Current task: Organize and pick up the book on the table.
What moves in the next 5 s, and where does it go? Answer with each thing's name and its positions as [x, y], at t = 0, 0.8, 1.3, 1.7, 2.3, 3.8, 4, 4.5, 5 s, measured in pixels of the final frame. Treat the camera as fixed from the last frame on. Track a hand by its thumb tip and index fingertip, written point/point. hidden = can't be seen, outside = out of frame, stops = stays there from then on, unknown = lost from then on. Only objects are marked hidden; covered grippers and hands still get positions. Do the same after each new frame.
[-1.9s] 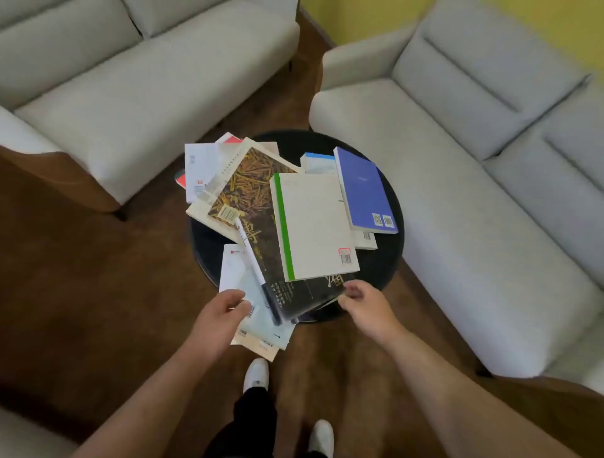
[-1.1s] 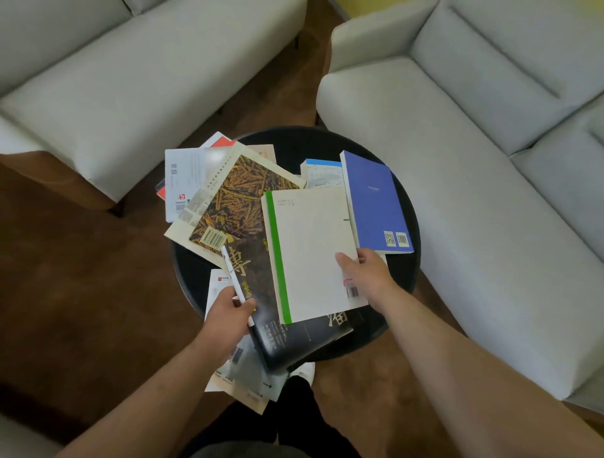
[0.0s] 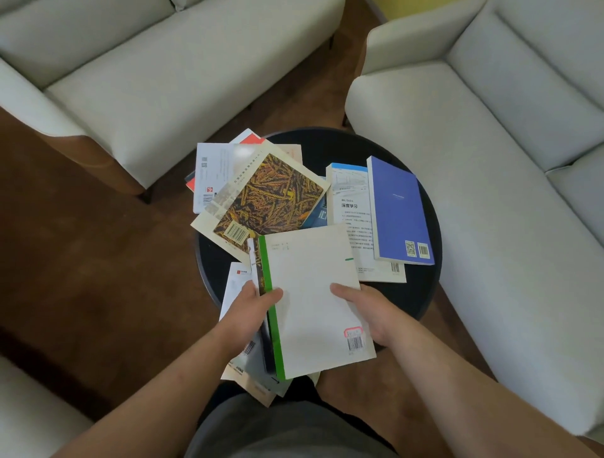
book stack with white green-spined cover: [311, 302] [298, 337] [295, 340] [277, 346] [287, 359] [319, 332] [322, 332] [326, 304] [326, 304]
book stack with brown patterned cover: [266, 196] [266, 196] [266, 196] [266, 196] [266, 196] [266, 196] [266, 196] [266, 196] [257, 207]
left hand: [279, 287]/[277, 284] [242, 336]/[230, 306] [237, 302]/[241, 312] [234, 303]/[262, 325] [264, 330]/[259, 330] [273, 331]/[272, 327] [276, 328]/[269, 325] [224, 202]/[209, 195] [239, 165]/[232, 135]
right hand: [329, 289]/[327, 286] [327, 335]/[321, 326] [320, 321]/[313, 318] [310, 315]/[307, 316] [305, 317]/[305, 312] [361, 312]/[353, 315] [362, 308]/[358, 315] [298, 240]/[300, 243] [275, 215]/[281, 219]

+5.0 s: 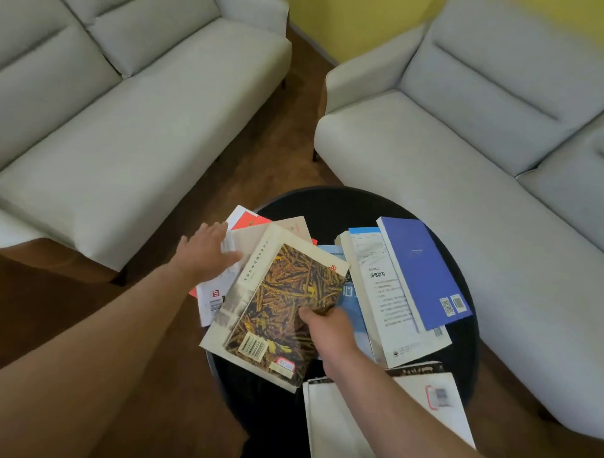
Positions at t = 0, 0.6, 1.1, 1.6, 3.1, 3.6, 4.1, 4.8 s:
book stack with brown patterned cover: [276, 302] [262, 282] [255, 269] [252, 267] [249, 259] stops
book stack with blue cover: [401, 283] [401, 283] [401, 283] [401, 283] [401, 283] [401, 283] [399, 284] [388, 284]
left hand: [243, 255]/[226, 221] [220, 246]/[213, 251] [209, 251]/[224, 265] [209, 258]/[227, 270] [232, 247]/[228, 246] [313, 311]/[320, 309] [369, 301]/[318, 283] [333, 288]/[333, 292]
right hand: [299, 308]/[305, 309] [277, 281]/[289, 288] [266, 266]/[278, 265] [274, 262]/[277, 258] [266, 250]/[272, 249] [388, 269]/[384, 263] [413, 283]/[435, 280] [406, 287]/[409, 289]

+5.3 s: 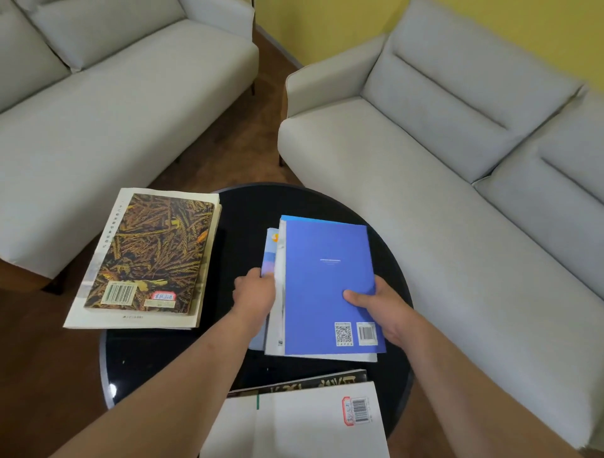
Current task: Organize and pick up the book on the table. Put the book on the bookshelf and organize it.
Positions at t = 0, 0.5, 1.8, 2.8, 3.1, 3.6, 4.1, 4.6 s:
book stack with blue cover: [324, 287] [317, 289] [315, 289] [316, 279] [324, 280] [294, 348] outside hidden
left hand: [270, 267]/[274, 277] [287, 277]/[292, 273] [294, 289]/[287, 293] [296, 269]/[298, 278] [295, 274]/[300, 281] [238, 366]/[263, 354] outside unknown
right hand: [340, 289]/[344, 282] [344, 281]/[339, 283] [336, 288]/[337, 294] [342, 279]/[335, 286] [355, 281]/[345, 289] [347, 343]/[327, 323] outside unknown

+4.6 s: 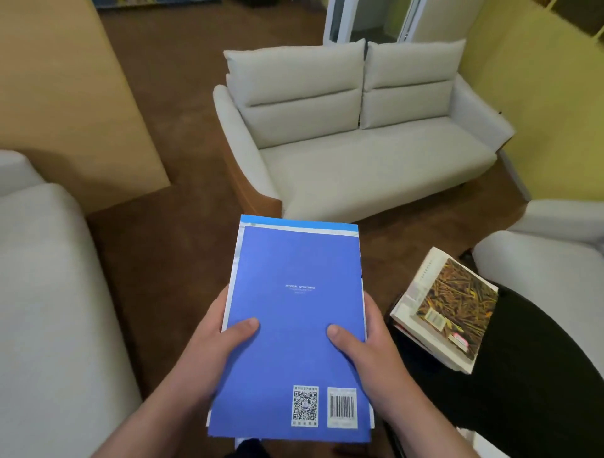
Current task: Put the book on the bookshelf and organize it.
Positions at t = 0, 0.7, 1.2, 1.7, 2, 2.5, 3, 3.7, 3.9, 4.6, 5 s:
book stack with blue cover: [295, 326] [197, 182] [176, 111] [133, 54] [141, 36] [180, 6] outside outside outside outside outside
left hand: [262, 320]/[258, 286] [169, 175]/[167, 166] [152, 103]/[148, 98] [116, 42]/[115, 45] [120, 24]/[124, 30] outside outside outside outside outside outside
right hand: [325, 328]/[339, 291] [217, 177]/[228, 168] [195, 112]/[201, 101] [148, 50]/[160, 50] [154, 32]/[165, 34] [191, 4]/[199, 6] outside outside outside outside outside

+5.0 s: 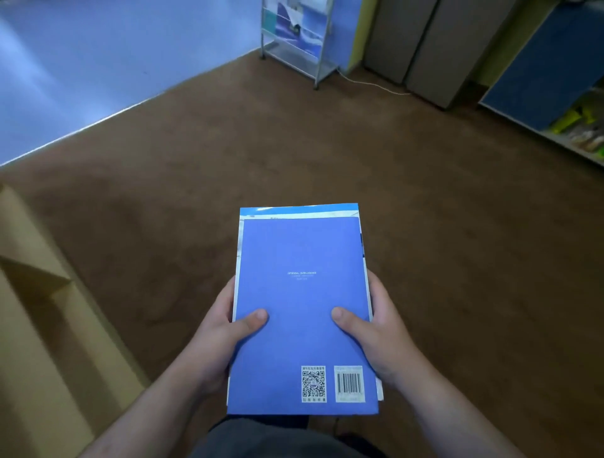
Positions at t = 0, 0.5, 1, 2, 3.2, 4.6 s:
book stack with blue cover: [302, 307] [201, 208] [128, 179] outside outside outside
left hand: [269, 313]/[268, 278] [178, 226]/[165, 208] [118, 203]/[92, 204] outside outside outside
right hand: [333, 313]/[342, 275] [229, 204]/[230, 182] [146, 164]/[126, 154] outside outside outside

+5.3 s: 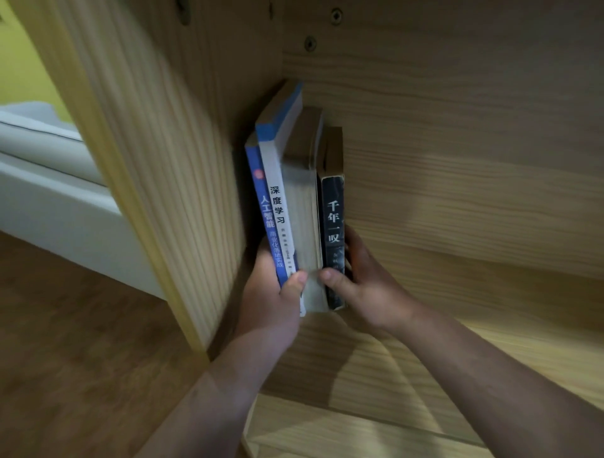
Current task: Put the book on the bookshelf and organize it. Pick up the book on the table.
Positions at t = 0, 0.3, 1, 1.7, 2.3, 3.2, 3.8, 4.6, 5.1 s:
book stack with blue cover: [298, 208] [294, 203] [287, 198] [286, 198] [285, 197] [283, 211] [283, 211] [283, 211] hidden
left hand: [298, 271]/[291, 239] [287, 266]/[273, 233] [276, 288]/[261, 249] [304, 342]/[276, 268] [299, 331]/[288, 286] [305, 334]/[288, 291] outside outside outside
right hand: [314, 266]/[326, 219] [319, 256]/[330, 208] [286, 272]/[307, 220] [276, 262]/[314, 183] [281, 251]/[320, 150] [349, 285]/[356, 241] outside/[401, 439] outside outside

